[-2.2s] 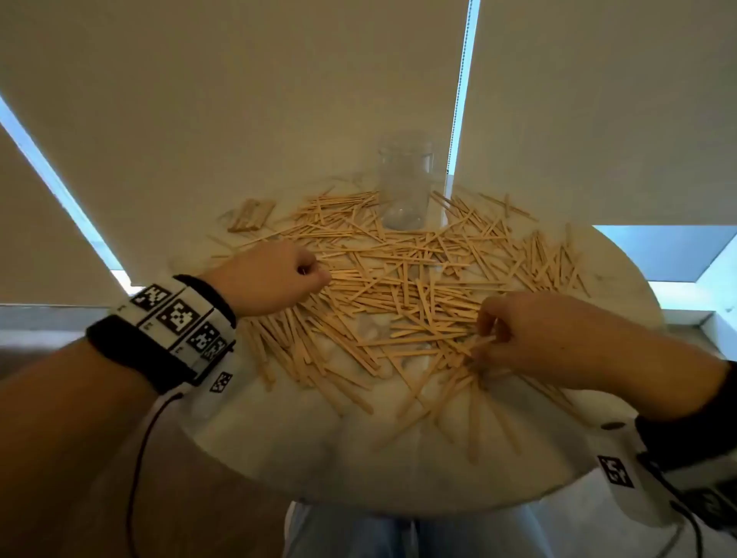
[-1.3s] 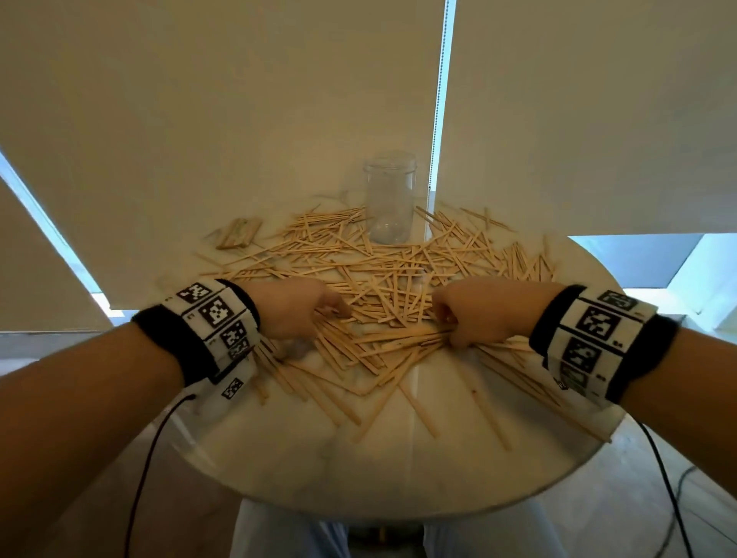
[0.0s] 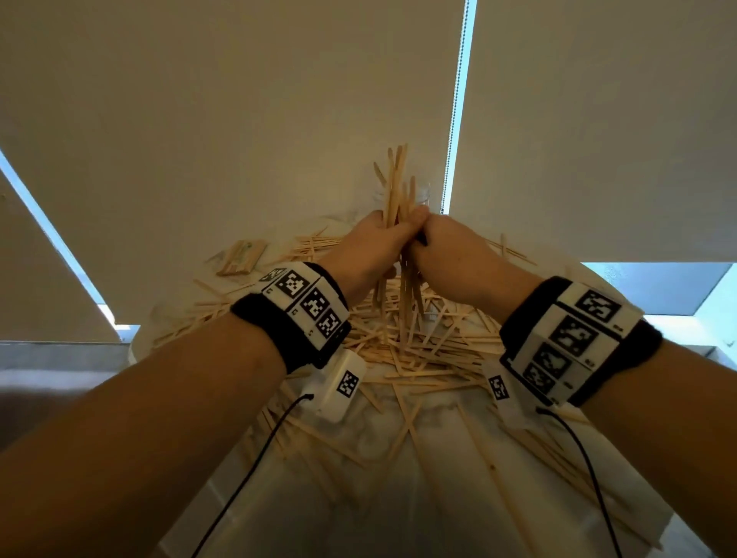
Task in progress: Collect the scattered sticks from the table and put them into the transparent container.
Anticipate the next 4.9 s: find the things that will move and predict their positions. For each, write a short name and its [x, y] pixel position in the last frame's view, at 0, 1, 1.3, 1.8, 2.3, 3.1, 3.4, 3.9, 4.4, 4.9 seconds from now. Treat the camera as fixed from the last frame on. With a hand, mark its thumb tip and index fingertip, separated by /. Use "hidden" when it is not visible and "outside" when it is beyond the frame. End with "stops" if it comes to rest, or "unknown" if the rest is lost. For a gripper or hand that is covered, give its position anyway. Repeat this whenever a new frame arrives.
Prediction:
bundle of wooden sticks: [401, 236] [379, 249] [394, 261] [324, 221] [333, 218] [357, 228] [371, 249] [380, 252] [391, 259] [400, 182]
left hand: [423, 201]/[422, 231] [385, 219]/[399, 234] [415, 231]/[421, 262] [315, 174]/[325, 191] [339, 195]/[344, 203] [349, 186]/[355, 203] [345, 204]/[373, 229] [363, 221]/[352, 244] [384, 221]/[385, 255] [362, 166]/[382, 202]
right hand: [405, 235]/[399, 247] [388, 199]/[387, 192] [392, 170]/[382, 169] [354, 310]/[361, 293] [346, 274]/[345, 277] [362, 249]/[369, 268] [370, 261]/[373, 259] [401, 253]/[408, 246] [392, 270]/[416, 262] [411, 147]/[436, 187]

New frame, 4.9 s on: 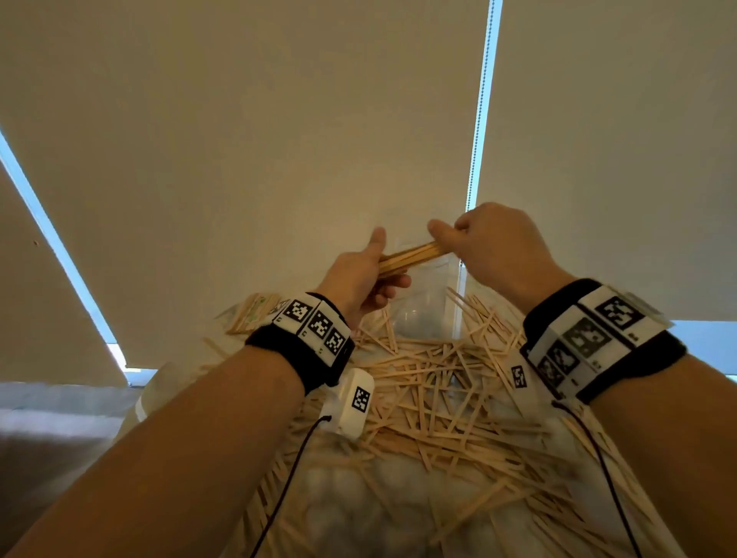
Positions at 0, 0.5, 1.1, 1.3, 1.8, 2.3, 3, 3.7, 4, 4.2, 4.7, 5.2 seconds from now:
bundle of wooden sticks: [420, 254] [417, 266] [417, 299] stops
bundle of wooden sticks: hidden hidden hidden hidden hidden hidden [436, 373] [344, 344] [349, 338] [345, 339] [332, 329] [378, 351]
left hand: [379, 232]/[400, 269] [445, 275]/[403, 260] [433, 282]/[418, 255] [426, 296]/[401, 272] [286, 451]/[225, 464] [334, 440]/[313, 443] [338, 355]/[346, 371] [337, 311]/[344, 330] [343, 299]/[363, 328] [336, 290]/[359, 323] [346, 276]/[347, 309] [399, 322]/[397, 344]
right hand: [433, 219]/[459, 258] [404, 240]/[427, 243] [402, 227]/[417, 234] [418, 233]/[433, 249] [479, 517]/[504, 463] [443, 462]/[462, 437] [445, 375]/[458, 389] [370, 380]/[375, 337] [374, 385]/[381, 356] [361, 388]/[366, 359] [373, 374]/[374, 346] [360, 277]/[369, 277]

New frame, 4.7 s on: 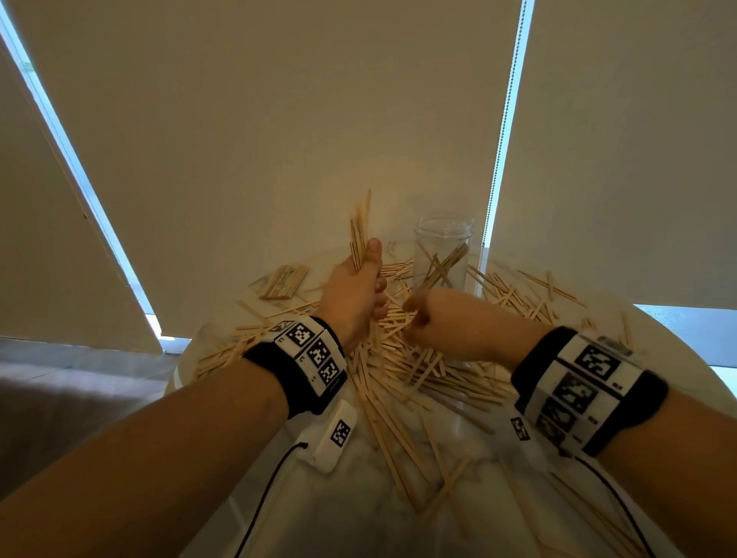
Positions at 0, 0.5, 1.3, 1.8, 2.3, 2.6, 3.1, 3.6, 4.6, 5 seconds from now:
bundle of wooden sticks: [366, 282] [407, 301] [406, 285] [429, 296] [471, 190] [437, 232] [447, 266] [447, 266] hidden hidden
left hand: [377, 239]/[377, 270] [425, 283]/[422, 301] [369, 204]/[363, 223] [426, 269]/[402, 294] [416, 171]/[405, 201] [468, 245]/[417, 211] [457, 256]/[423, 219] [385, 292]/[369, 298] [437, 439]/[366, 458] [411, 408]/[361, 419]
right hand: [399, 329]/[400, 307] [391, 238]/[398, 241] [403, 297]/[410, 319] [416, 314]/[427, 307] [484, 163]/[505, 187] [433, 210]/[448, 214] [422, 209]/[443, 219] [431, 308]/[474, 321] [480, 505]/[502, 486] [483, 500]/[495, 474]

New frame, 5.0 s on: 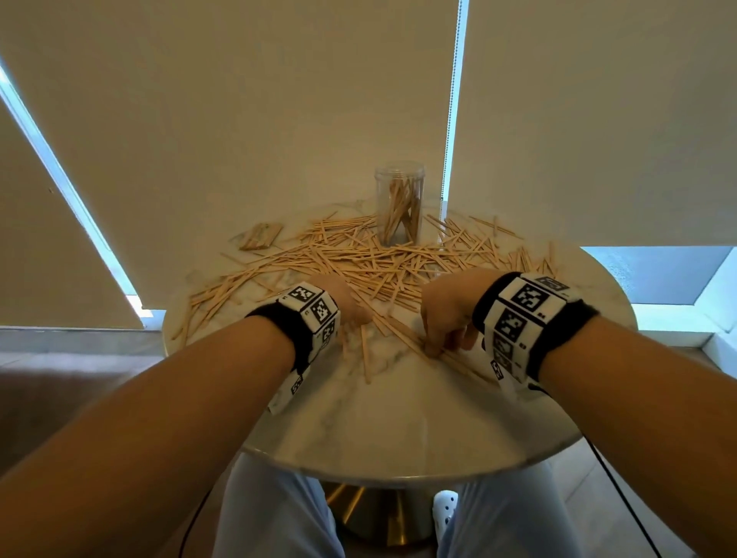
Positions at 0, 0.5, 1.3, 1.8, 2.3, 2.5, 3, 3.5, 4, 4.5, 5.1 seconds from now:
bundle of wooden sticks: hidden hidden [324, 293] [365, 242] [358, 232] [366, 233] [326, 212] [301, 226] [311, 251] [342, 228] [336, 237]
left hand: [374, 310]/[334, 320] [357, 310]/[345, 309] [326, 284]/[334, 297] [366, 217]/[377, 249] [357, 212]/[372, 227] [371, 201]/[381, 220] [326, 184]/[339, 206] [297, 196]/[308, 213] [311, 215]/[322, 234] [356, 198]/[362, 227] [336, 202]/[344, 223]
right hand: [427, 357]/[438, 345] [423, 329]/[429, 323] [417, 288]/[424, 288] [369, 241]/[360, 247] [377, 197]/[376, 194] [373, 168]/[386, 156] [359, 200]/[374, 218] [341, 291]/[352, 291] [383, 277]/[392, 286] [352, 228]/[350, 240] [380, 303]/[400, 291]

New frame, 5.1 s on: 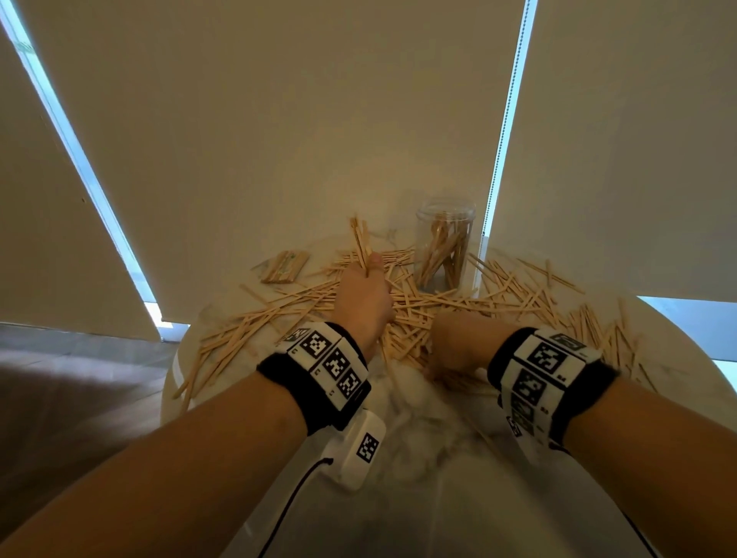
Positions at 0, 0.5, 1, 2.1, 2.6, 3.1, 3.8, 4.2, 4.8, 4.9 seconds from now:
bundle of wooden sticks: [371, 288] [359, 305] [360, 301] [343, 259] [391, 264] [410, 262] [334, 228] [350, 255] [403, 275] [407, 274]
left hand: [374, 249]/[381, 270] [361, 268]/[370, 282] [360, 266]/[367, 279] [338, 224]/[353, 234] [389, 234]/[415, 248] [433, 244]/[429, 267] [335, 199]/[342, 213] [379, 217]/[375, 249] [433, 262]/[415, 288] [437, 263]/[419, 288]
right hand: [419, 373]/[442, 357] [423, 369]/[433, 364] [433, 365]/[432, 355] [415, 316]/[409, 309] [401, 235]/[405, 232] [419, 191]/[421, 149] [405, 340]/[405, 364] [400, 292]/[402, 327] [420, 193]/[413, 201] [426, 200]/[406, 214]

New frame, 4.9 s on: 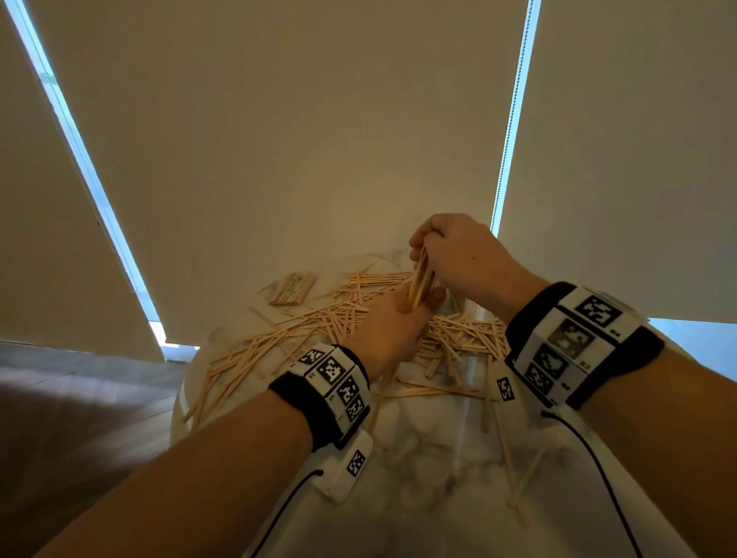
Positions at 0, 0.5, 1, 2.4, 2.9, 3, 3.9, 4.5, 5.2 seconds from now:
bundle of wooden sticks: [413, 299] [355, 270] [348, 283] [428, 311] [418, 305] [418, 307] [420, 272] [446, 237] [446, 279]
left hand: [442, 288]/[425, 313] [361, 234]/[359, 264] [372, 238]/[364, 273] [415, 267]/[409, 308] [415, 266]/[419, 295] [424, 273]/[411, 297] [408, 244]/[413, 271] [463, 253]/[421, 225] [468, 260]/[441, 241]
right hand: [431, 228]/[412, 241] [376, 360]/[391, 379] [403, 322]/[410, 344] [447, 273]/[469, 302] [443, 269]/[442, 294] [429, 268]/[431, 297] [424, 241]/[455, 280] [440, 223]/[465, 219] [442, 205]/[443, 219]

